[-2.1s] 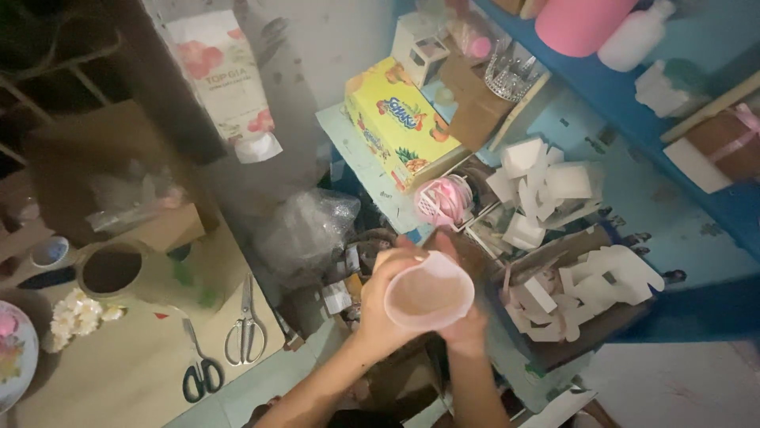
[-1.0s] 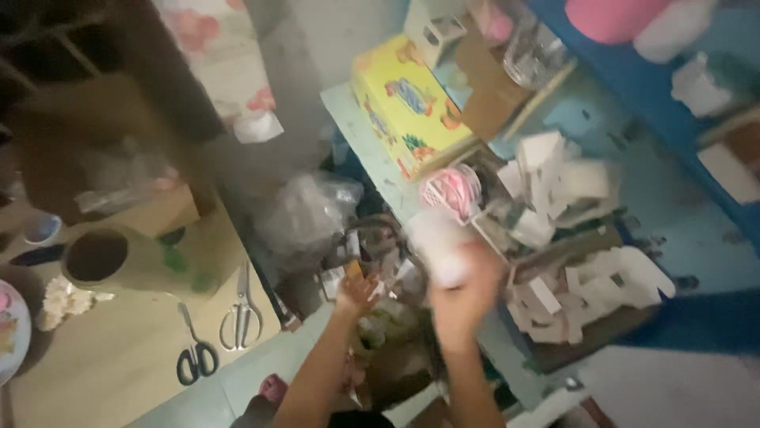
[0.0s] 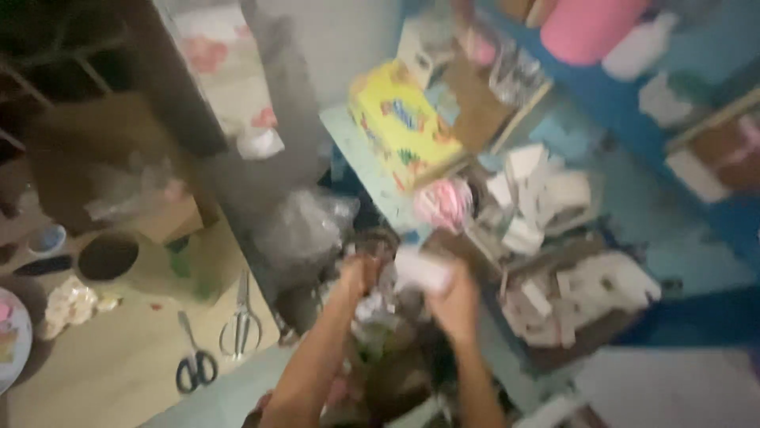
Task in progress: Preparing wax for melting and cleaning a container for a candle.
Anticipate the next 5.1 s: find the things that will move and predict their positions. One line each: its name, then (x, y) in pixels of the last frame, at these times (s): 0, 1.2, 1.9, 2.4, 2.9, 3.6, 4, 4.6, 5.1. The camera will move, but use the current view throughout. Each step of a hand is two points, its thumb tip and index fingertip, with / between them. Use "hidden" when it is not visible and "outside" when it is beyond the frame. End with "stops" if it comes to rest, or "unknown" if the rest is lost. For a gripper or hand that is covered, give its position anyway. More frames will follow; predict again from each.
translucent pink silicone measuring cup: (423, 270) (388, 257) (278, 273) hidden hidden (296, 255) (327, 267) (331, 264) (283, 245)
white paper tissue: (260, 144) (260, 144) (260, 144) (270, 127) (306, 196) (297, 247) (311, 320) (340, 331) (336, 319)
left hand: (372, 248)/(377, 245) (369, 290)/(373, 241) (247, 283)/(240, 262) unknown
right hand: (430, 284)/(441, 273) (416, 277)/(360, 277) (292, 152)/(291, 155) (277, 141)/(275, 144) (318, 217)/(317, 219) (314, 317)/(308, 286) (324, 330)/(326, 317) (371, 294)/(350, 273) (395, 321)/(371, 291)

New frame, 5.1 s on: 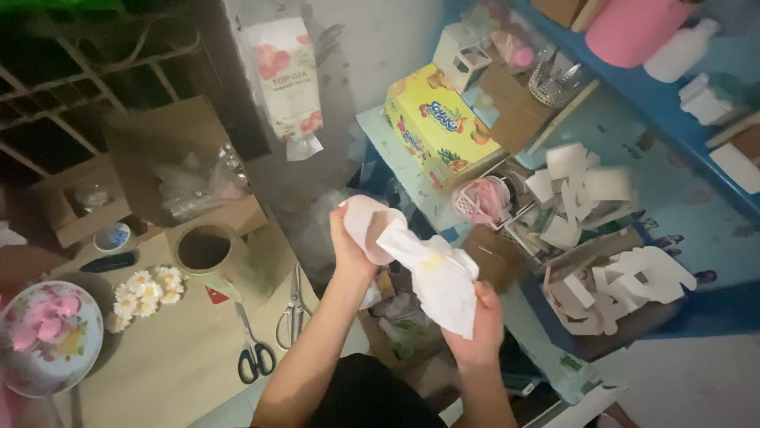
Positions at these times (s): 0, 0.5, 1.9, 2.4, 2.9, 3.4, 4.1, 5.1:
translucent pink silicone measuring cup: (372, 228) (393, 244) (446, 267) (438, 265) (450, 264) (446, 267) (425, 256) (374, 290)
white paper tissue: (437, 276) (442, 297) (458, 306) (451, 305) (445, 304) (443, 303) (433, 296) (453, 264)
left hand: (344, 208)/(368, 203) (364, 213)/(396, 211) (437, 250)/(434, 218) (434, 231)/(439, 230) (440, 242)/(436, 224) (438, 237)/(435, 224) (413, 221)/(415, 226) (370, 252)/(415, 254)
right hand: (475, 286)/(451, 263) (464, 326)/(454, 301) (456, 268)/(446, 246) (430, 277)/(426, 260) (459, 273)/(446, 258) (452, 276)/(440, 260) (445, 276)/(430, 266) (486, 271)/(474, 252)

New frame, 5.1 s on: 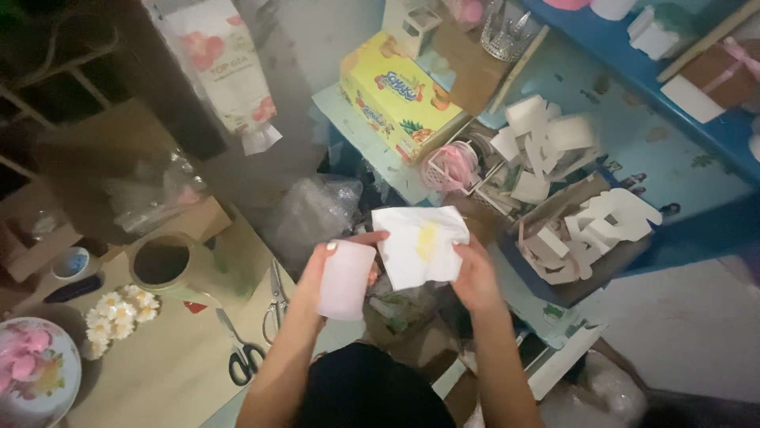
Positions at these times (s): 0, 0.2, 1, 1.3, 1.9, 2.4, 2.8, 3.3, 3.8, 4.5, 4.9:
translucent pink silicone measuring cup: (346, 281) (341, 275) (379, 232) (389, 247) (408, 234) (412, 240) (428, 256) (438, 252) (438, 259) (418, 243) (416, 246)
white paper tissue: (420, 245) (417, 249) (453, 226) (439, 259) (422, 255) (420, 272) hidden hidden hidden hidden hidden
left hand: (334, 242)/(385, 237) (337, 243)/(379, 235) (349, 202)/(379, 201) (368, 205)/(406, 212) (377, 207)/(408, 205) (388, 214)/(406, 212) (414, 230)/(410, 218) (419, 227)/(430, 223) (424, 233)/(436, 229) (416, 215)/(415, 214) (412, 223)/(411, 223)
right hand: (460, 243)/(447, 225) (454, 253)/(445, 231) (467, 242)/(478, 244) (430, 264)/(434, 256) (423, 281)/(424, 269) (428, 279)/(419, 265) (419, 270)/(419, 255) (420, 256)/(425, 233) (429, 259)/(426, 242) (406, 252)/(407, 235) (403, 256)/(402, 246)

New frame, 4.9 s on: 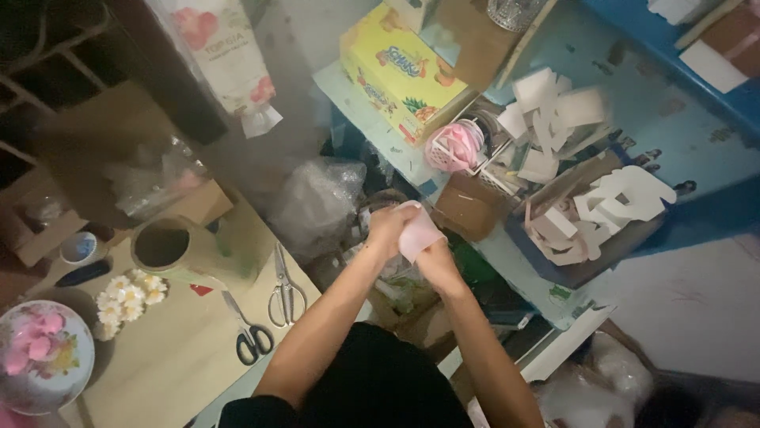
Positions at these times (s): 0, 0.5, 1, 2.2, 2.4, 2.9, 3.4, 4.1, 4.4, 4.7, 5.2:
translucent pink silicone measuring cup: (419, 232) (406, 233) (396, 217) (390, 213) (398, 199) (395, 213) (410, 225) (421, 224) (426, 227) (431, 232) (444, 229)
white paper tissue: hidden (408, 258) (408, 246) (481, 244) (486, 236) (445, 236) hidden hidden hidden hidden hidden
left hand: (416, 208)/(415, 208) (405, 208)/(409, 208) (381, 194)/(392, 198) (342, 193)/(385, 185) (352, 186)/(384, 179) (365, 184)/(384, 184) (379, 203)/(393, 200) (396, 196)/(403, 194) (403, 196)/(410, 196) (412, 205)/(414, 187) (397, 205)/(413, 198)
right hand: (406, 242)/(405, 231) (407, 247)/(400, 243) (412, 250)/(405, 246) (491, 247)/(477, 235) (497, 240)/(483, 225) (452, 247)/(448, 229) (416, 247)/(394, 231) (401, 240)/(392, 220) (403, 237)/(400, 210) (417, 230)/(413, 201) (425, 235)/(422, 204)

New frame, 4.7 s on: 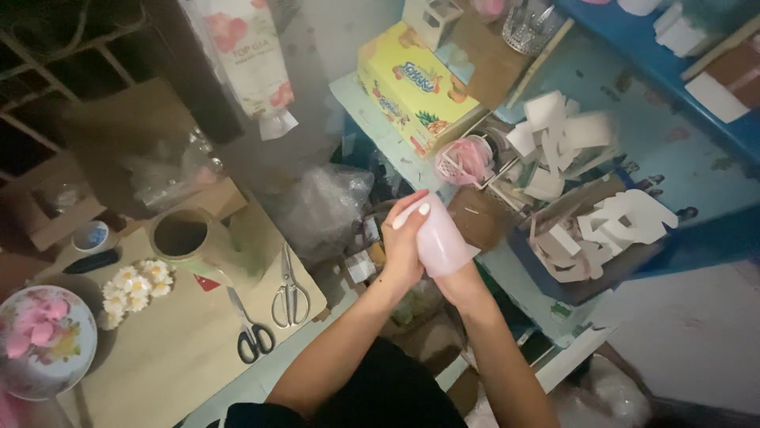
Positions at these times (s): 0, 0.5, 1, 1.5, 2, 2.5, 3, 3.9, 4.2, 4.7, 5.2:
translucent pink silicone measuring cup: (441, 235) (453, 233) (433, 242) (420, 236) (374, 197) (375, 224) (398, 223) (402, 197) (416, 206) (418, 203) (409, 201)
white paper tissue: hidden hidden hidden hidden (420, 256) (462, 257) (484, 262) (489, 261) (457, 238) (414, 242) (406, 250)
left hand: (424, 208)/(426, 192) (410, 207)/(424, 202) (417, 200)/(427, 204) (408, 204)/(418, 206) (349, 171)/(364, 172) (356, 172)/(407, 183) (365, 173)/(409, 179) (394, 183)/(386, 166) (401, 180)/(411, 166) (412, 180)/(414, 164) (398, 171)/(403, 166)
right hand: (427, 233)/(424, 206) (435, 237)/(434, 209) (413, 243)/(413, 215) (413, 249)/(412, 226) (433, 267)/(417, 242) (479, 276)/(466, 254) (488, 269)/(487, 258) (493, 256)/(497, 243) (469, 243)/(466, 229) (426, 241)/(423, 231) (418, 251)/(409, 243)

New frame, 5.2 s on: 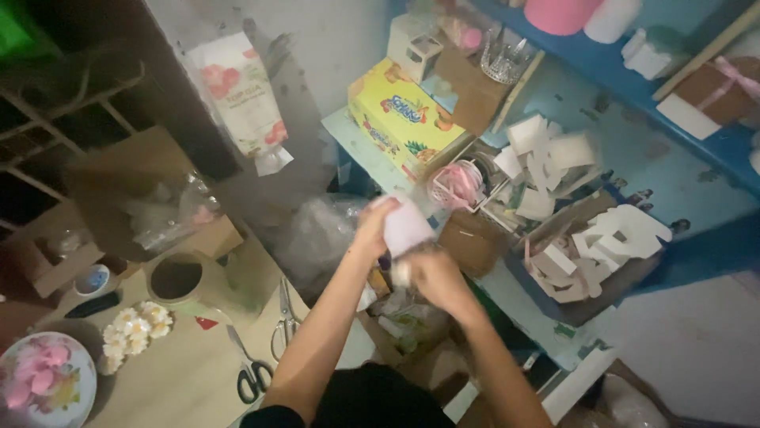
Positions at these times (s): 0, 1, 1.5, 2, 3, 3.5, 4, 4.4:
translucent pink silicone measuring cup: (404, 226) (426, 225) (431, 247) (440, 260) (440, 258) (372, 204) (385, 206) (399, 260)
white paper tissue: (401, 273) hidden hidden hidden hidden (432, 268) (453, 273) (452, 273)
left hand: (391, 198)/(396, 193) (404, 201)/(419, 199) (409, 221)/(414, 199) (423, 235)/(437, 215) (434, 221)/(458, 222) (358, 176)/(354, 174) (353, 181)/(382, 179) (375, 202)/(434, 213)
right hand: (413, 274)/(404, 266) (431, 243)/(431, 239) (433, 275)/(428, 263) (432, 282)/(426, 260) (443, 314)/(431, 272) (492, 331)/(436, 280) (470, 314)/(462, 297) (447, 293)/(445, 281)

